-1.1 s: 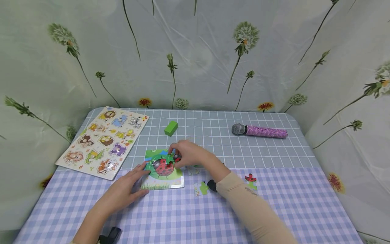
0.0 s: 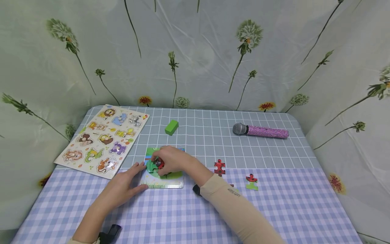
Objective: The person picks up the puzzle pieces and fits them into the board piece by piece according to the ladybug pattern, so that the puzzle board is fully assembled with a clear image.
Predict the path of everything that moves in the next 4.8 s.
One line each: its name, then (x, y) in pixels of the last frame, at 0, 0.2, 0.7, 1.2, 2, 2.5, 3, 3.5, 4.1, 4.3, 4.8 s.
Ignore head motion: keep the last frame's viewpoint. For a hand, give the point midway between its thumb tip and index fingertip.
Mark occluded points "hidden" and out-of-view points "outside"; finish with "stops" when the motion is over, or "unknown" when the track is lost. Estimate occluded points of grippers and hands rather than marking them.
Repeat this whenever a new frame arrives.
left hand: (144, 177) (145, 177) (144, 178) (145, 179) (146, 179) (146, 179) (146, 179) (146, 179) (145, 177) (146, 177) (154, 180)
right hand: (153, 168) (153, 168) (151, 169) (150, 169) (153, 171) (153, 172) (154, 172) (152, 170) (153, 170) (158, 168) (182, 161)

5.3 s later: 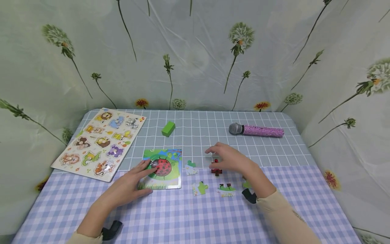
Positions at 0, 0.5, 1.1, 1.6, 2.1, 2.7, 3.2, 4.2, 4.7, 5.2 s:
red spotted puzzle piece: (216, 168) (217, 167) (217, 167) (217, 167) (216, 166) (209, 162) (199, 160) (172, 163) (165, 165) (163, 166)
right hand: (206, 161) (214, 166) (215, 168) (215, 170) (216, 167) (207, 163) (197, 163) (170, 165) (163, 169) (162, 169)

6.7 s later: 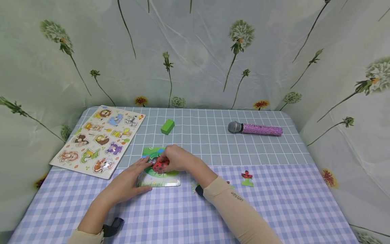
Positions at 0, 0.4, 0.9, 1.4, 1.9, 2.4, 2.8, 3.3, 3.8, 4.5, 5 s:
right hand: (158, 169) (158, 169) (160, 167) (179, 159) (196, 159) (215, 162) (233, 166) (244, 179) (243, 180) (244, 172) (243, 174)

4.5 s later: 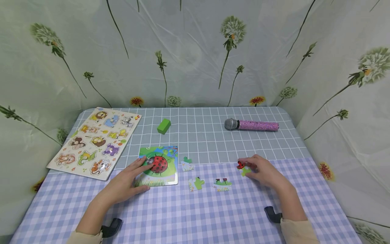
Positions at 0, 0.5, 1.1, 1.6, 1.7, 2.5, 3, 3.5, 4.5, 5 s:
red and light green puzzle piece: (244, 169) (244, 168) (244, 169) (244, 170) (243, 170) (230, 163) (211, 159) (194, 158) (173, 162) (170, 162)
right hand: (240, 169) (240, 171) (240, 174) (244, 174) (244, 175) (231, 166) (212, 162) (195, 161) (173, 163) (168, 164)

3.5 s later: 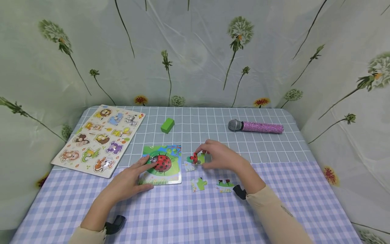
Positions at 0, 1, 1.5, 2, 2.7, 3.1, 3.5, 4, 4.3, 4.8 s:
red and light green puzzle piece: (197, 159) (177, 161) stops
right hand: (198, 161) (176, 163) (172, 164) (171, 165) (171, 166) (172, 166) (170, 167) (175, 161) (185, 164) (187, 166)

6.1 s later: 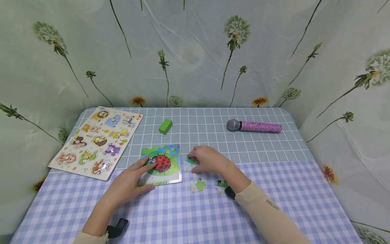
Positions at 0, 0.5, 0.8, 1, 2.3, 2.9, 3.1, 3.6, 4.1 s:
white and dark green puzzle piece: (190, 165) (190, 164) (190, 163) (190, 162) (157, 172) (150, 176) stops
left hand: (152, 177) (151, 175) (143, 172) (142, 174) unknown
right hand: (187, 165) (188, 166) (189, 164) (188, 163) (155, 175) (150, 178) (149, 178) stops

